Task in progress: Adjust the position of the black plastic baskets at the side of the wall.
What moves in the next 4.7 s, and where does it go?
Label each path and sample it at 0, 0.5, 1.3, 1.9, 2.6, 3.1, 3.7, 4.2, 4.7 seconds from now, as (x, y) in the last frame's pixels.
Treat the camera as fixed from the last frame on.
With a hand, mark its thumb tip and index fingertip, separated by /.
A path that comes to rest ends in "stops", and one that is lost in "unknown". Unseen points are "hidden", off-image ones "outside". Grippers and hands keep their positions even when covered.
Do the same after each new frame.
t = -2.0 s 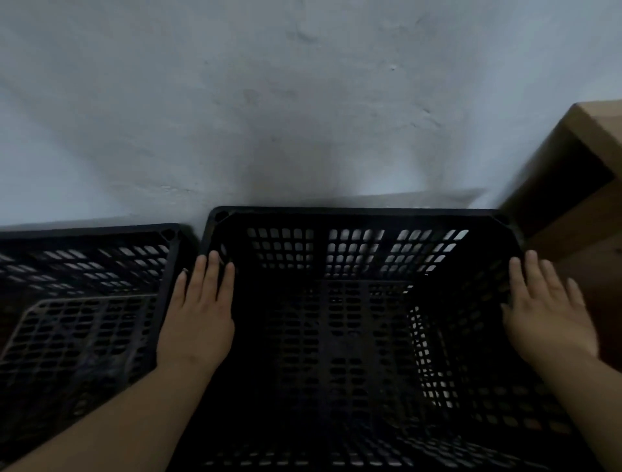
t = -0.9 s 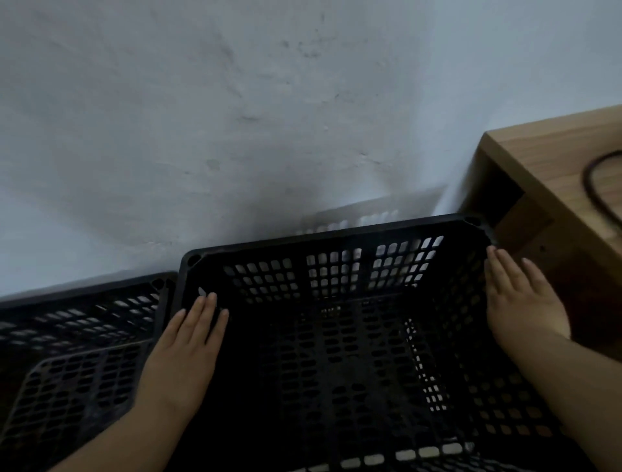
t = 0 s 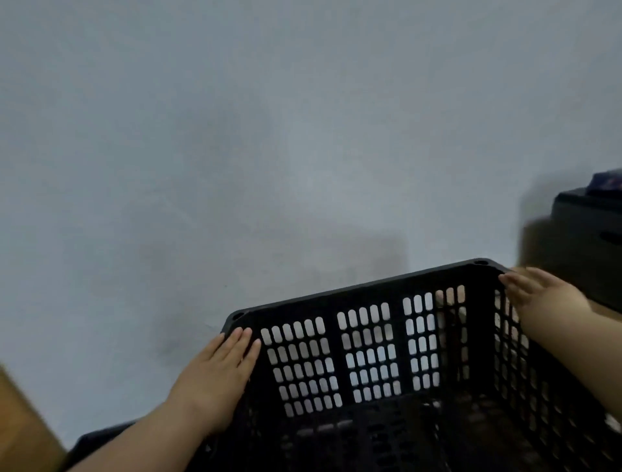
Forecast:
black plastic basket: (389, 399) (239, 321) (170, 399) (174, 425) (178, 439) (181, 434) (193, 429) (193, 428) (199, 432)
left hand: (236, 376)/(263, 323) (20, 315)/(67, 247) outside/(18, 353) outside outside outside outside outside outside
right hand: (518, 316)/(500, 287) (359, 229)/(348, 211) (234, 330)/(237, 312) (248, 413)/(251, 356) (243, 377)/(247, 335) (239, 367)/(240, 326) (264, 402)/(264, 354) (236, 358)/(233, 316) (240, 359)/(236, 319)

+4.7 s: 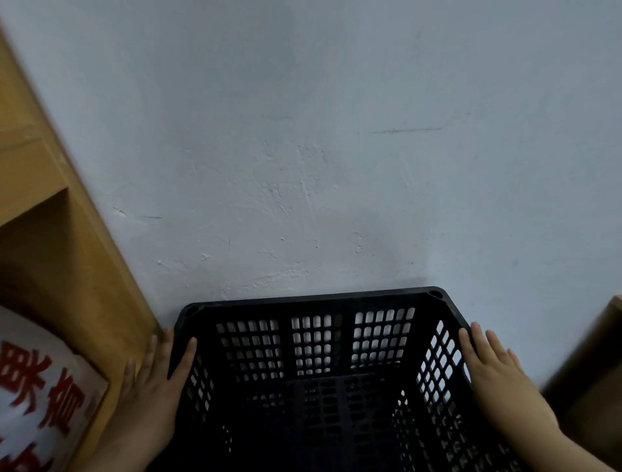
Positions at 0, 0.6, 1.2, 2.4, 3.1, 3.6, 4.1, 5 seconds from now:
black plastic basket: (321, 394) (320, 386) (319, 385) (280, 369) stops
black plastic basket: hidden hidden hidden (518, 460) (518, 460) (518, 460) (512, 462) outside
left hand: (174, 404)/(174, 334) (165, 425)/(184, 333) (169, 406)/(197, 338) (345, 348)/(337, 285) (524, 444)/(498, 382) outside/(430, 452) outside/(417, 450) outside
right hand: (473, 372)/(474, 324) (489, 417)/(469, 343) (473, 393)/(456, 330) (564, 338)/(575, 295) outside (582, 456)/(565, 428) (577, 463)/(562, 442) outside

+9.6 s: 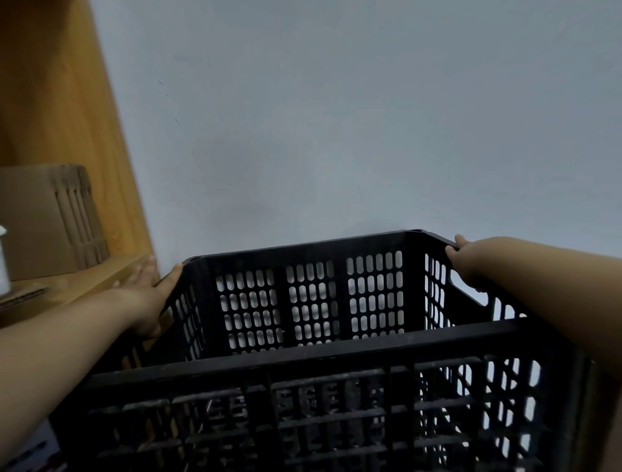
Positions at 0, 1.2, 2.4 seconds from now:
black plastic basket: (316, 365) (316, 358) (318, 348)
left hand: (151, 327)/(175, 260) (160, 325)/(180, 261) (165, 319)/(169, 256)
right hand: (478, 278)/(449, 237) (476, 263)/(443, 236) (468, 274)/(446, 238)

